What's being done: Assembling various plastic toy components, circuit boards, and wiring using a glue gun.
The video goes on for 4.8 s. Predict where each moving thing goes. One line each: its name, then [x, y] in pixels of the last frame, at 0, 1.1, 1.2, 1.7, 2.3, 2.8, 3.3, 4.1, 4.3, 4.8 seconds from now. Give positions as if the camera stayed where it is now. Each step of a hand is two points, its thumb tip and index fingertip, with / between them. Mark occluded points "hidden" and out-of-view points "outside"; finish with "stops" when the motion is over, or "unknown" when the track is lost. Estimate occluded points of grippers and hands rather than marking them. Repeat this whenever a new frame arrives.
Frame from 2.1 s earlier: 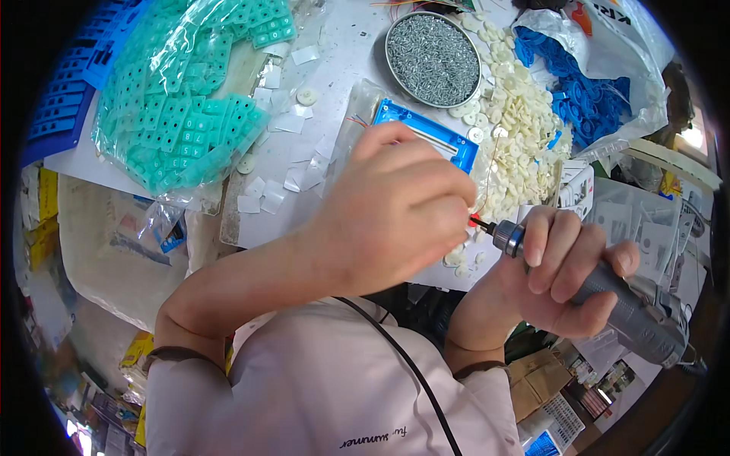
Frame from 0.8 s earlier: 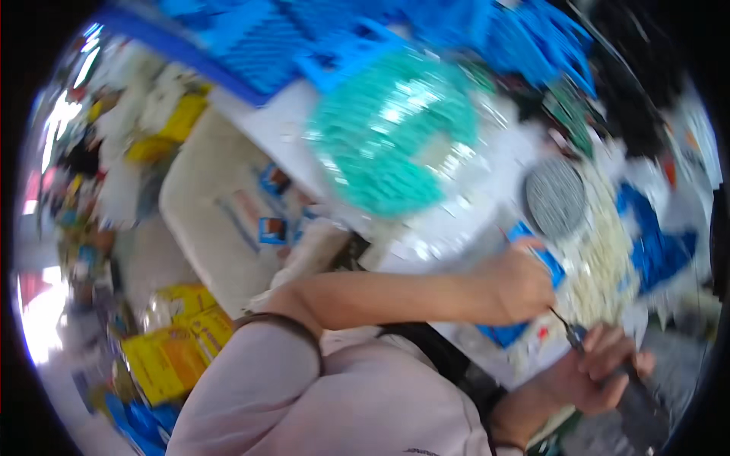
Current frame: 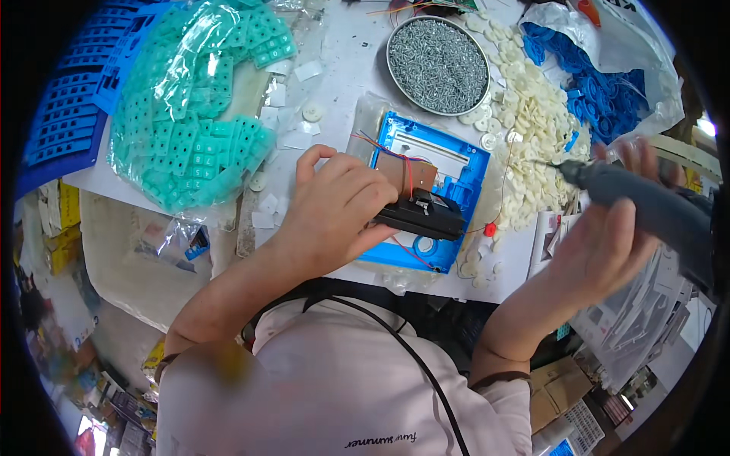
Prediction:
gray electric screwdriver: [644, 205] [614, 320] stops
left hand: [385, 236]/[390, 200] [430, 184]/[437, 174] [430, 184]/[436, 175] [416, 183]/[417, 173] [411, 176]/[416, 169] [403, 195]/[414, 186] [400, 213]/[405, 191] [391, 231]/[404, 202] [393, 220]/[403, 200] [403, 187]/[405, 179]
right hand: [641, 211]/[668, 180] [436, 246]/[456, 208] [433, 244]/[454, 208] [435, 238]/[453, 208] [437, 237]/[454, 204] [436, 238]/[452, 203] [433, 239]/[452, 206] [434, 245]/[429, 205] [433, 245]/[429, 199] [432, 236]/[437, 190]

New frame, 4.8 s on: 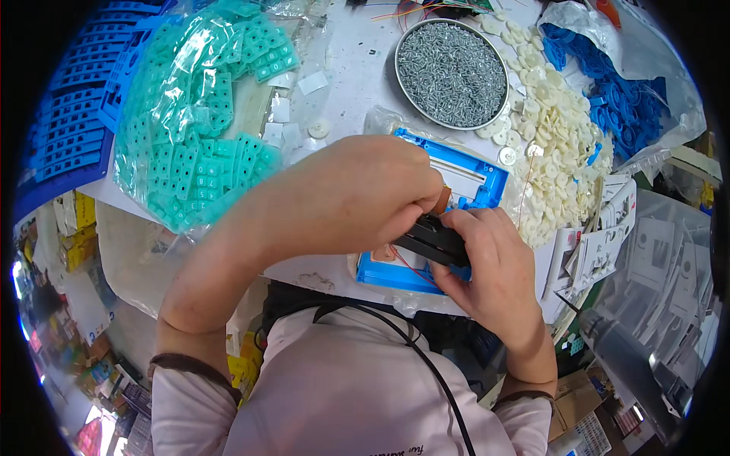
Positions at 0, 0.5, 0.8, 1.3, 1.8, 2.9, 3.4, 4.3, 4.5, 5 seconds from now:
left hand: [413, 211]/[415, 202] [420, 210]/[413, 198] [426, 211]/[420, 201] [420, 208]/[420, 198] [404, 221]/[397, 217] [417, 215]/[410, 207] [409, 219]/[411, 207] [417, 215]/[417, 205] [414, 203]/[415, 193] [421, 204]/[422, 193]
right hand: [444, 258]/[450, 212] [445, 260]/[449, 215] [445, 261]/[449, 213] [440, 263]/[440, 218] [442, 263]/[432, 227] [444, 264]/[433, 229] [445, 265]/[435, 228] [450, 258]/[451, 215] [445, 256]/[458, 219] [436, 261]/[453, 221]

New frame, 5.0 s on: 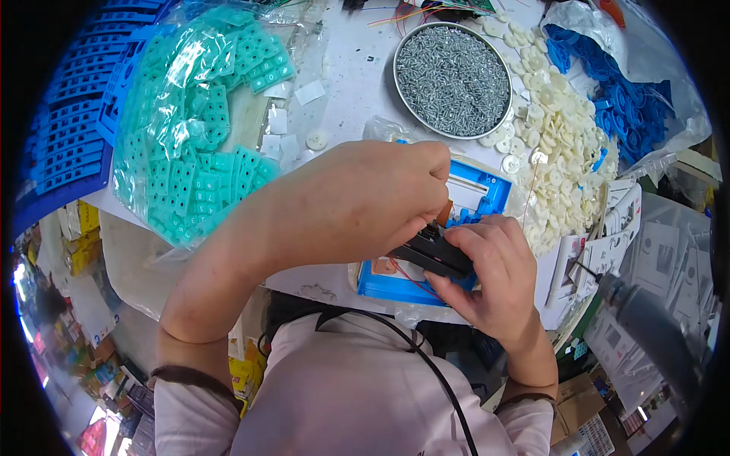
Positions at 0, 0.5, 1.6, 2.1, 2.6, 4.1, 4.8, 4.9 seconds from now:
gray electric screwdriver: [650, 331] [650, 331] [650, 331] [650, 331] [650, 331] [537, 380] [523, 389] [542, 387]
black plastic motor mechanism: [430, 251] [429, 253] [427, 255] [426, 244] [420, 240] [441, 248] stops
left hand: [421, 217]/[421, 207] [415, 219]/[409, 213] [410, 222]/[403, 217] [449, 104]/[440, 99] [460, 85]/[448, 82] [405, 275]/[417, 235] stops
right hand: [437, 272]/[454, 234] [437, 272]/[450, 233] [441, 274]/[428, 233] [443, 269]/[451, 224] [600, 441]/[642, 423] [463, 414]/[499, 350] [410, 403]/[443, 337] [447, 449]/[485, 347]

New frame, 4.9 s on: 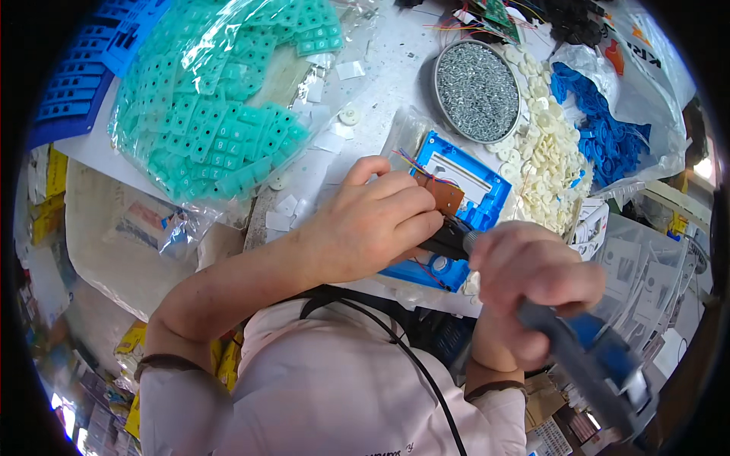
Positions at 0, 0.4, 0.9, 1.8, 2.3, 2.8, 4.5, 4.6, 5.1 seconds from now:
gray electric screwdriver: [565, 336] [652, 248] [652, 248] [652, 248] [652, 248] [648, 285] [648, 309] [647, 308] [645, 238]
black plastic motor mechanism: [441, 237] [464, 192] [473, 185] [470, 177] [474, 172] [483, 177] stops
left hand: [415, 255]/[436, 221] [444, 200]/[446, 166] [426, 222]/[456, 170] [424, 219]/[458, 169] [432, 219]/[462, 177] [482, 97]/[477, 89] [472, 242]/[487, 232] [472, 242]/[487, 232] [460, 195]/[477, 185]
right hand: [524, 383]/[546, 289] [482, 239]/[508, 221] [487, 213]/[488, 170] [480, 202]/[493, 164] [473, 218]/[495, 167] [639, 291]/[653, 241] [616, 352]/[636, 302] [615, 351]/[636, 301] [604, 213]/[614, 180]

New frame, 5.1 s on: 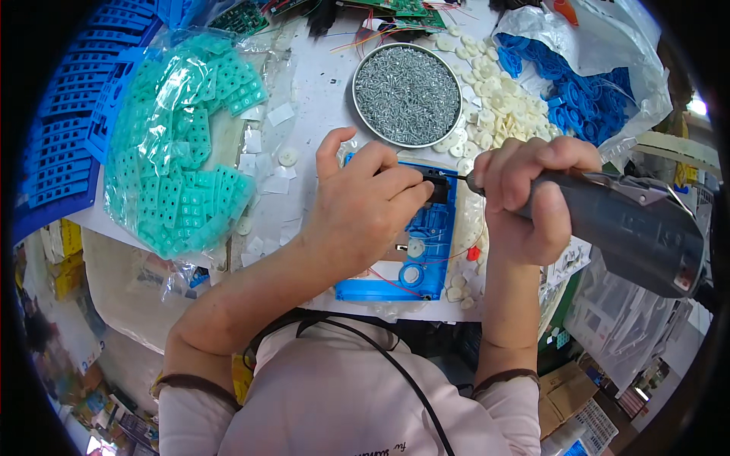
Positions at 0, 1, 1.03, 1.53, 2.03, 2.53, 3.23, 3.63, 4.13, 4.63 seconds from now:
gray electric screwdriver: [593, 214] [636, 234] [636, 238] [639, 283] stops
blue toy panel with circuit board: [397, 228] [397, 228] [397, 228] [397, 228] [397, 228] [397, 228] [394, 223] [395, 221] [396, 224] [266, 274]
black plastic motor mechanism: [415, 185] [404, 185] [404, 185] [404, 185] [404, 185] [404, 185] [404, 177] [404, 175] [405, 175] [263, 254]
left hand: [409, 206]/[422, 192] [350, 292]/[360, 267] [349, 294]/[359, 270] [345, 296]/[356, 272] [346, 294]/[356, 273] [344, 261]/[351, 248] [340, 259]/[319, 266] [343, 256]/[321, 261] [344, 267]/[322, 270] [238, 329]/[224, 290]
right hand: [541, 192]/[555, 146] [602, 205]/[650, 192] [598, 207]/[650, 202] [443, 297]/[446, 258] [444, 296]/[446, 272] [430, 323]/[425, 305] [437, 271]/[449, 278] [435, 272]/[449, 278] [442, 268]/[455, 281] [396, 355]/[410, 343]

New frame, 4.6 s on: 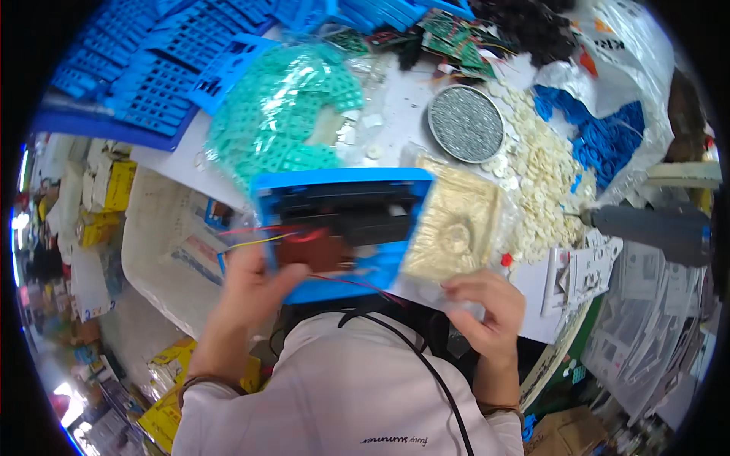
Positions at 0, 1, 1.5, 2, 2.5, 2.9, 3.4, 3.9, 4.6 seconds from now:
gray electric screwdriver: [652, 228] [652, 228] [652, 228] [652, 228] [652, 228] [652, 228] [652, 228] [652, 228] [631, 285]
small blue plastic dial: hidden hidden hidden [579, 160] [461, 242] [455, 249] [459, 240] stops
left hand: [300, 274]/[299, 237] [190, 234]/[184, 236] [329, 240]/[337, 208] [350, 243]/[363, 227] [429, 275]/[443, 263] [430, 280]/[449, 268] [424, 294]/[446, 259] [427, 272]/[455, 233] [305, 15]/[289, 1]
right hand: [442, 310]/[454, 303] outside [575, 138]/[578, 130] [587, 154]/[588, 162] [453, 245]/[472, 241] [466, 241]/[472, 237] [474, 251]/[481, 246] [545, 376]/[545, 341] [589, 256]/[620, 229]

